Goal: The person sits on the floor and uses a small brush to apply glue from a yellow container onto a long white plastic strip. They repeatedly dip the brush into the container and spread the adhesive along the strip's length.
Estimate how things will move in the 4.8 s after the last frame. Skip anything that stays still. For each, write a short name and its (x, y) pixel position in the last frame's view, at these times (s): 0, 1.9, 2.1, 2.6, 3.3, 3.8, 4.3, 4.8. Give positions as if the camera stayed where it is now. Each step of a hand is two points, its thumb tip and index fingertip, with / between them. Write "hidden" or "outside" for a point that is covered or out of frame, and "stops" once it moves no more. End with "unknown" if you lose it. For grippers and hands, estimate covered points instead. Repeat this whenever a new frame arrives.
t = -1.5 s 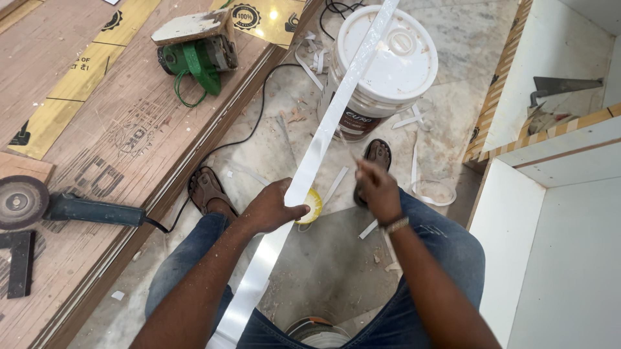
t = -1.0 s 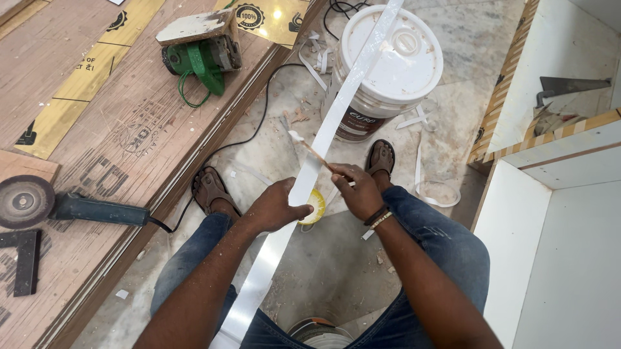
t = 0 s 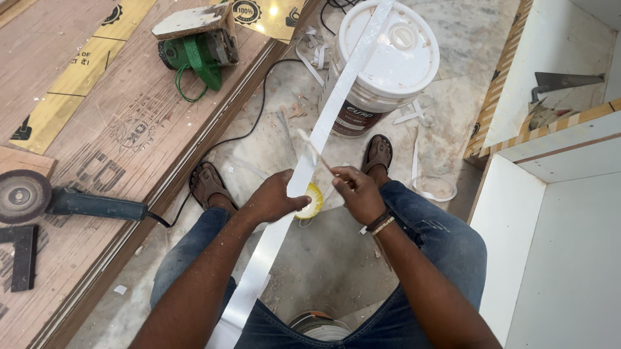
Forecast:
long white plastic strip: (302, 178) (263, 258) (260, 255) (274, 228) (295, 213) (300, 209) (301, 209) (304, 213)
thin flat glue applicator stick: (332, 173) hidden (347, 137) (361, 150) (384, 171) (367, 160) (372, 194) (398, 150)
left hand: (308, 202)/(301, 181) (294, 240)/(273, 219) (292, 227)/(273, 210) (323, 162)/(307, 158) (290, 176)/(306, 191) (298, 184)/(310, 182) (297, 181)/(306, 181) (301, 184)/(310, 182)
right hand: (334, 181)/(333, 171) (336, 151)/(336, 149) (337, 150)/(336, 149) (324, 156)/(321, 154) (383, 158)/(379, 151) (365, 147)/(367, 138) (369, 193)/(370, 183) (391, 129)/(389, 124)

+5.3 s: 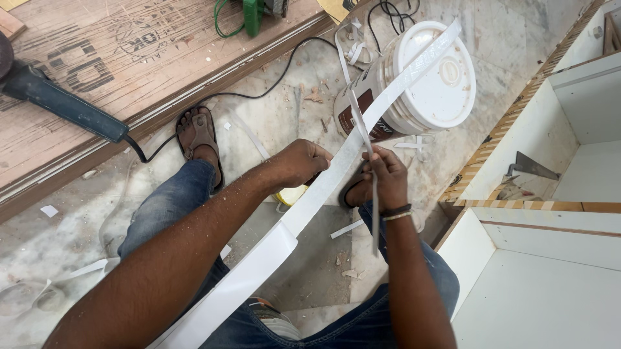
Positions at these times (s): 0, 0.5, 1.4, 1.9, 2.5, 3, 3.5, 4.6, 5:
thin flat glue applicator stick: (373, 165) (357, 213) (366, 180) (355, 228) (374, 191) (353, 193) (370, 222) (373, 182) (352, 189)
left hand: (327, 163)/(332, 166) (326, 162)/(331, 163) (326, 163)/(332, 164) (323, 165)/(324, 167) (319, 179)/(316, 181) (321, 179)/(317, 180) (316, 176)/(316, 180) (315, 178)/(314, 180) (319, 179)/(318, 184)
right hand: (375, 155)/(372, 147) (358, 212)/(362, 201) (365, 170)/(362, 163) (356, 226)/(358, 215) (372, 172)/(369, 166) (350, 194)/(353, 185) (365, 218)/(368, 208) (369, 184)/(371, 174) (347, 192)/(352, 181)

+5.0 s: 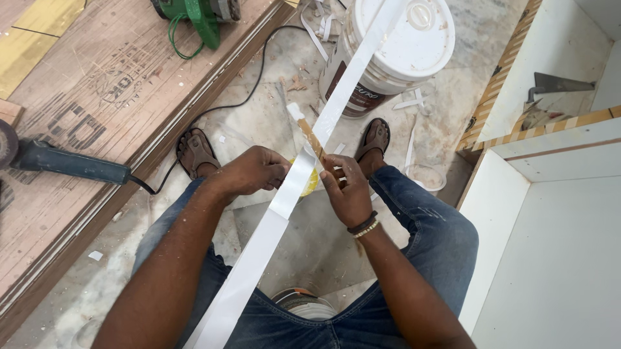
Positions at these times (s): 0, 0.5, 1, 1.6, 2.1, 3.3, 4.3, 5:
long white plastic strip: (297, 178) (295, 172) (296, 163) (284, 195) (292, 210) (288, 210) (288, 203) (290, 203)
thin flat glue applicator stick: (327, 171) (360, 179) (352, 198) (354, 201) (348, 193) (342, 218) (325, 219) (323, 225)
left hand: (288, 170)/(292, 174) (286, 167)/(291, 169) (274, 174)/(279, 178) (276, 190)/(279, 203) (291, 175)/(279, 197) (282, 167)/(263, 190) (289, 171)/(267, 179) (289, 172)/(268, 178)
right hand: (321, 175)/(326, 162) (357, 189)/(360, 177) (356, 190)/(355, 179) (352, 185)/(354, 180) (319, 190)/(319, 188) (318, 209)/(319, 201) (319, 203)/(308, 212) (315, 210)/(313, 212)

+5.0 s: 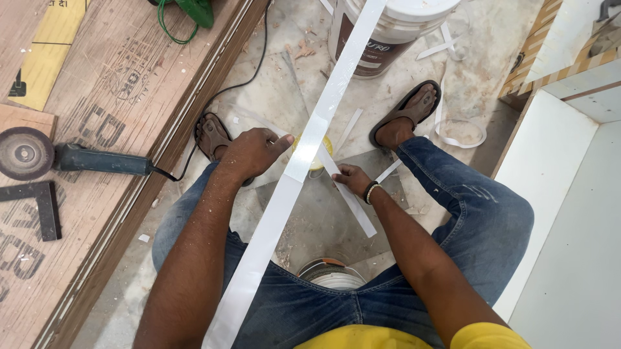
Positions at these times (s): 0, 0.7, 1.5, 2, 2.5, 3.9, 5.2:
long white plastic strip: (297, 171) (294, 173) (295, 173) (297, 171) (297, 168) (286, 203) (314, 180)
thin flat glue applicator stick: (343, 189) (354, 170) (352, 166) (359, 169) (362, 143) (355, 142) (393, 143)
left hand: (291, 139)/(274, 147) (290, 138)/(273, 147) (289, 135)/(273, 146) (290, 135)/(274, 145) (286, 140)/(281, 162) (293, 146)/(283, 155) (307, 161)/(303, 167)
right hand: (334, 174)/(333, 176) (340, 171)/(335, 159) (346, 165)/(347, 157) (350, 163)/(350, 150) (365, 141)/(354, 125) (372, 151)/(367, 141) (384, 131)/(379, 111)

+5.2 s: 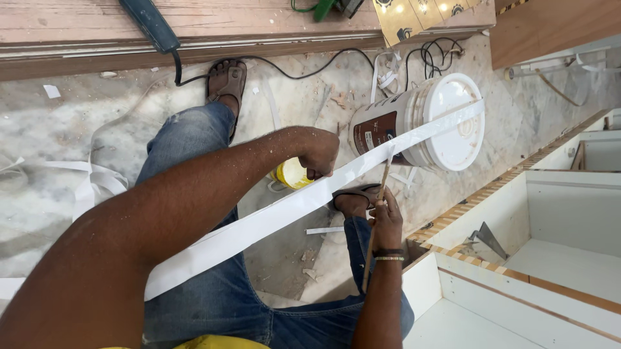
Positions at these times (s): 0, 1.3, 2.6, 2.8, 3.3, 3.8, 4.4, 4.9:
long white plastic strip: (318, 193) (330, 179) (339, 174) (346, 174) (350, 178) (359, 174) (353, 167) (353, 152)
thin flat glue applicator stick: (376, 215) (367, 225) (354, 225) (359, 225) (360, 221) (334, 240) (346, 243) (350, 239)
left hand: (327, 176)/(318, 177) (332, 166)/(324, 168) (339, 160)/(329, 168) (340, 157)/(331, 168) (330, 169)/(328, 172) (336, 167)/(334, 168) (327, 154)/(323, 157) (311, 133)/(303, 139)
right hand: (379, 203)/(383, 188) (371, 201)/(370, 187) (356, 219)/(363, 206) (362, 217)/(368, 205) (358, 214)/(360, 200) (328, 230)/(339, 213) (347, 243)/(351, 225) (353, 245)/(350, 226)

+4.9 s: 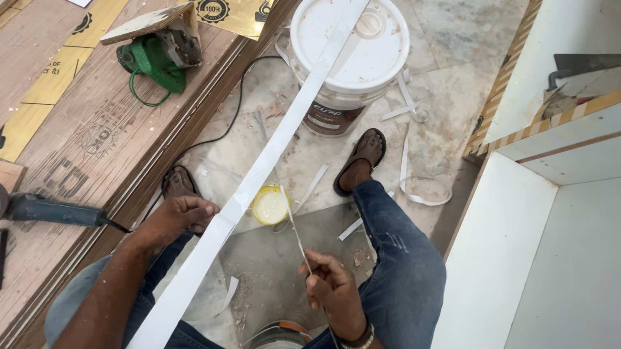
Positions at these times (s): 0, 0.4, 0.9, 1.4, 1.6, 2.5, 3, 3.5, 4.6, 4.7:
long white plastic strip: (243, 198) (242, 185) (248, 182) (250, 185) (243, 197) (250, 200) (250, 200) (250, 200) (231, 235) (231, 235)
thin flat glue applicator stick: (309, 269) (308, 259) (313, 260) (319, 248) (323, 236) (299, 226) (298, 231) (304, 233) (282, 245) (285, 245)
left hand: (212, 209)/(218, 214) (212, 206)/(215, 212) (213, 210)/(218, 217) (219, 206)/(223, 212) (224, 202)/(227, 208) (223, 203)/(216, 205) (228, 209)/(216, 205) (198, 233)/(197, 225) (201, 322)/(189, 279) (201, 322)/(189, 278)
right hand: (311, 275)/(306, 253) (316, 275)/(309, 254) (319, 274)/(312, 253) (321, 257)/(318, 236) (324, 248)/(322, 227) (294, 225)/(294, 201) (292, 229)/(292, 206) (296, 231)/(297, 207) (276, 248)/(274, 227) (273, 244)/(273, 222)

